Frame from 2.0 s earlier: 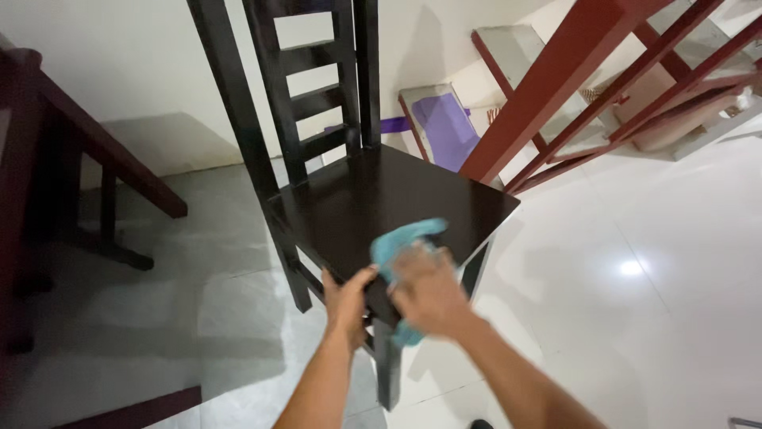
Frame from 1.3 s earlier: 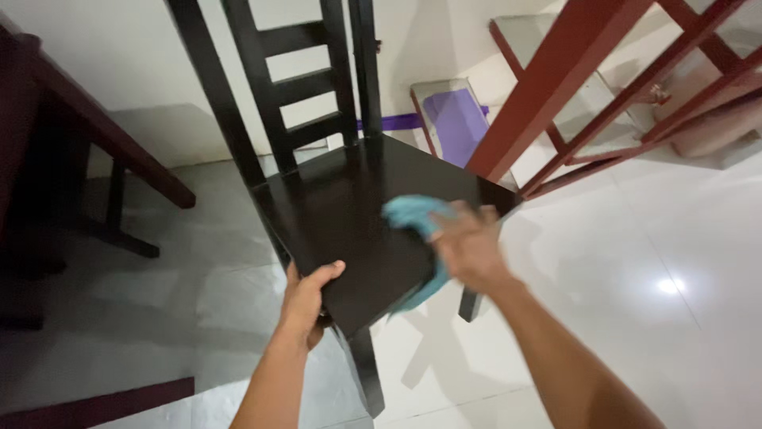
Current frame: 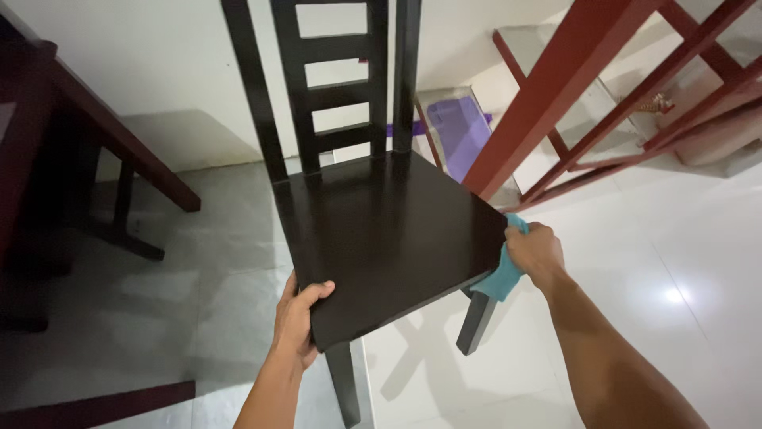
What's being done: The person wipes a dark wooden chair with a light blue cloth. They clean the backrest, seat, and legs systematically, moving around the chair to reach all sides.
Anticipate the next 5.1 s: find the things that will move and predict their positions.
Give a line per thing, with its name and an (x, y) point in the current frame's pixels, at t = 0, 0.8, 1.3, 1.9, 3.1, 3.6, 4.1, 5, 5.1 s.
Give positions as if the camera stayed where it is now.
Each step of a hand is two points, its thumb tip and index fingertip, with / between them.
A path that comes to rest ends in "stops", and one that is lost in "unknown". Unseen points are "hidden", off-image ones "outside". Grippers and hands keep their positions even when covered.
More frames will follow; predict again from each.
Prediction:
dark wooden ladder-back chair: (381, 236) (405, 227) (408, 231) (403, 233) (397, 240) (391, 241) (377, 244) (363, 244) (347, 246)
light blue cloth: (505, 265) (428, 305) (451, 308) (493, 271) (505, 274) (500, 295) (481, 301) (478, 286) (465, 284)
left hand: (330, 285)/(308, 266) (354, 265)/(335, 246) (364, 271)/(337, 253) (358, 278)/(336, 256) (344, 269)/(324, 258) (327, 274)/(317, 260) (307, 281)/(300, 265) (289, 289)/(276, 276) (271, 292)/(259, 278)
right hand: (511, 229)/(519, 235) (421, 305)/(419, 289) (432, 311)/(436, 290) (467, 287)/(462, 283) (511, 251)/(515, 235) (502, 251)/(521, 254) (489, 250)/(505, 255) (454, 231)/(486, 254) (437, 231)/(470, 251)

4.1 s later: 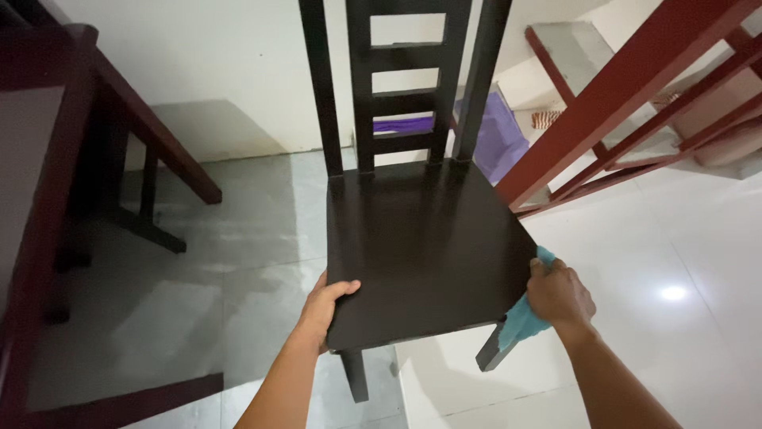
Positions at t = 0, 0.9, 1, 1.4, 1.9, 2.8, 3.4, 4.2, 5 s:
dark wooden ladder-back chair: (423, 248) (405, 247) (390, 248) (323, 239) (295, 247) (291, 247) (282, 232) (275, 234) (272, 224)
light blue cloth: (525, 310) (518, 293) (506, 291) (434, 279) (399, 285) (387, 276) (372, 258) (352, 242) (310, 263)
left hand: (358, 284)/(344, 267) (340, 292)/(320, 276) (322, 295)/(303, 278) (244, 289)/(231, 273) (220, 292)/(210, 278) (224, 291)/(211, 284) (266, 293)/(265, 302) (275, 280)/(255, 305) (267, 259)/(248, 279)
right hand: (537, 259)/(550, 264) (495, 237)/(524, 260) (479, 236)/(509, 257) (412, 223)/(430, 236) (382, 236)/(402, 253) (376, 231)/(398, 244) (361, 233)/(372, 224) (341, 280)/(351, 246) (323, 297)/(318, 281)

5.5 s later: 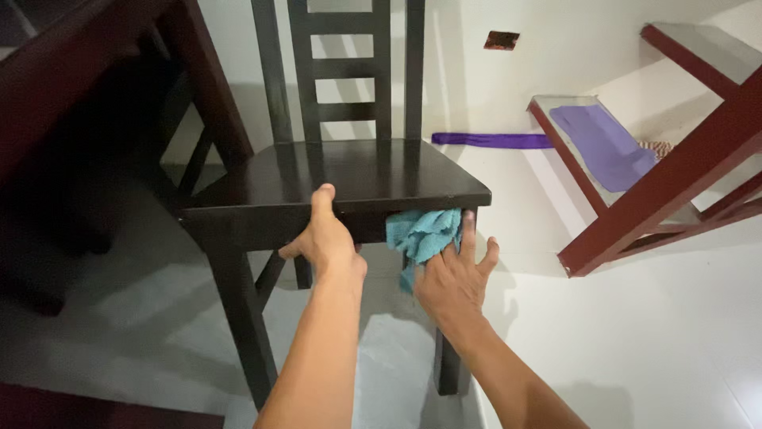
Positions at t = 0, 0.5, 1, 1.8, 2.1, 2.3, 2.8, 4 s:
dark wooden ladder-back chair: (342, 175) (339, 186) (346, 183) (343, 188) (343, 183) (342, 186) (338, 182) (324, 187)
light blue cloth: (421, 238) (440, 266) (457, 298) (442, 361) (439, 345) (436, 370) (439, 279) (394, 338)
left hand: (331, 190)/(284, 253) (326, 194)/(279, 255) (325, 190)/(279, 256) (322, 188)/(277, 260) (323, 181)/(272, 249) (320, 183)/(273, 253) (320, 187)/(273, 251) (274, 175)/(241, 224)
right hand: (423, 258)/(432, 232) (431, 287)/(444, 263) (429, 305)/(452, 307) (430, 353)/(450, 356) (426, 343)/(449, 342) (445, 347)/(444, 354) (456, 246)/(448, 251) (415, 286)/(409, 291)

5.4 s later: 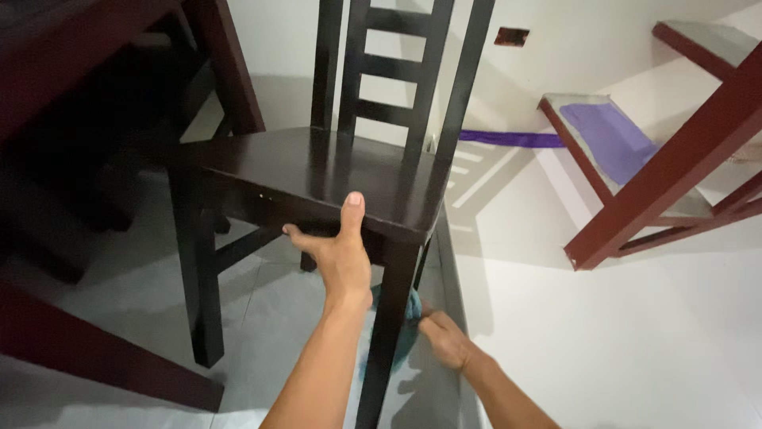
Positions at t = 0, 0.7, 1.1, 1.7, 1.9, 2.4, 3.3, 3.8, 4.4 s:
dark wooden ladder-back chair: (331, 176) (338, 180) (341, 183) (348, 199) (347, 198) (342, 196) (344, 189) (340, 180) (339, 176)
light blue cloth: (405, 319) (415, 299) (412, 306) (418, 284) (413, 284) (426, 291) (417, 295) (415, 300) (444, 220)
left hand: (358, 201)/(290, 233) (415, 322)/(384, 292) (414, 326)/(378, 299) (411, 337)/(371, 310) (415, 337)/(371, 306) (402, 337)/(364, 306) (424, 326)/(383, 297) (423, 316)/(386, 292) (420, 311)/(388, 286)
right hand: (418, 323)/(405, 331) (416, 301)/(417, 288) (417, 280)/(417, 270) (417, 277)/(419, 267) (415, 285)/(414, 276) (420, 256)/(424, 250) (419, 320)/(417, 305) (418, 318)/(408, 320) (443, 239)/(429, 231)

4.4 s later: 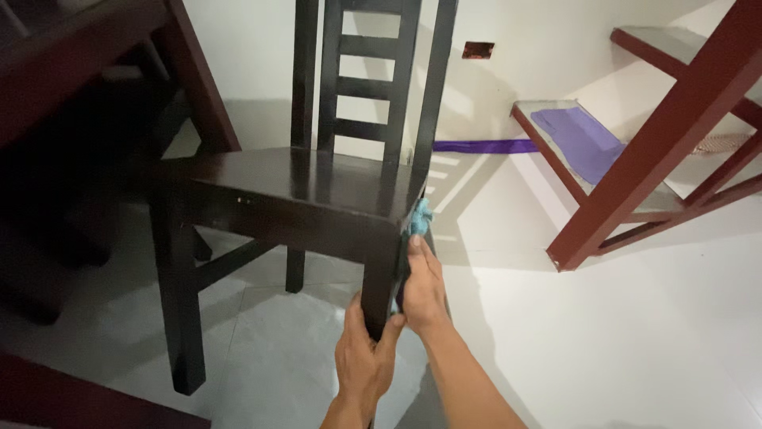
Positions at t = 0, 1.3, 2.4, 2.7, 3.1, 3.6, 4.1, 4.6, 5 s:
dark wooden ladder-back chair: (310, 185) (306, 182) (290, 177) (288, 179) (282, 179) (263, 181) (286, 180) (278, 185) (271, 180)
light blue cloth: (419, 222) (416, 236) (340, 226) (339, 229) (335, 231) (352, 243) (311, 266) (293, 256) (267, 256)
left hand: (400, 315)/(368, 294) (404, 315)/(368, 294) (399, 312)/(369, 289) (399, 334)/(370, 305) (398, 337)/(364, 303) (366, 267)/(315, 228) (348, 277)/(342, 255) (329, 266)/(336, 279) (333, 255)/(328, 257)
right hand: (419, 241)/(406, 234) (435, 239)/(402, 227) (338, 235)/(335, 185) (344, 243)/(349, 202) (351, 240)/(345, 194) (378, 214)/(368, 188) (360, 227)/(361, 206) (357, 223)/(360, 207) (351, 224)/(354, 208)

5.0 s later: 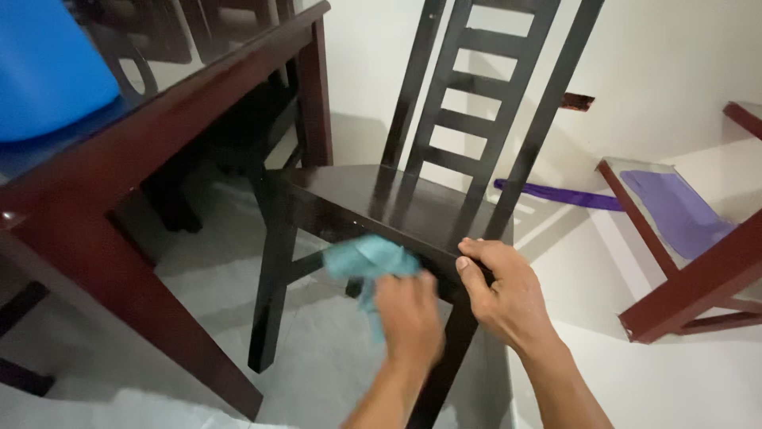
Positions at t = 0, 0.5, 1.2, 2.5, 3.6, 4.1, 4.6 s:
light blue cloth: (371, 266) (314, 231) (313, 243) (343, 229) (343, 253) (358, 261) (365, 264)
left hand: (429, 279)/(422, 279) (339, 240)/(339, 241) (335, 249)/(336, 249) (390, 250)/(370, 247) (374, 236)/(372, 241) (393, 250)/(382, 255) (396, 256)/(386, 259)
right hand: (463, 259)/(464, 244) (440, 277)/(451, 248) (436, 276)/(444, 248) (445, 271)/(444, 256) (441, 278)/(439, 264) (433, 288)/(433, 268) (444, 292)/(442, 274)

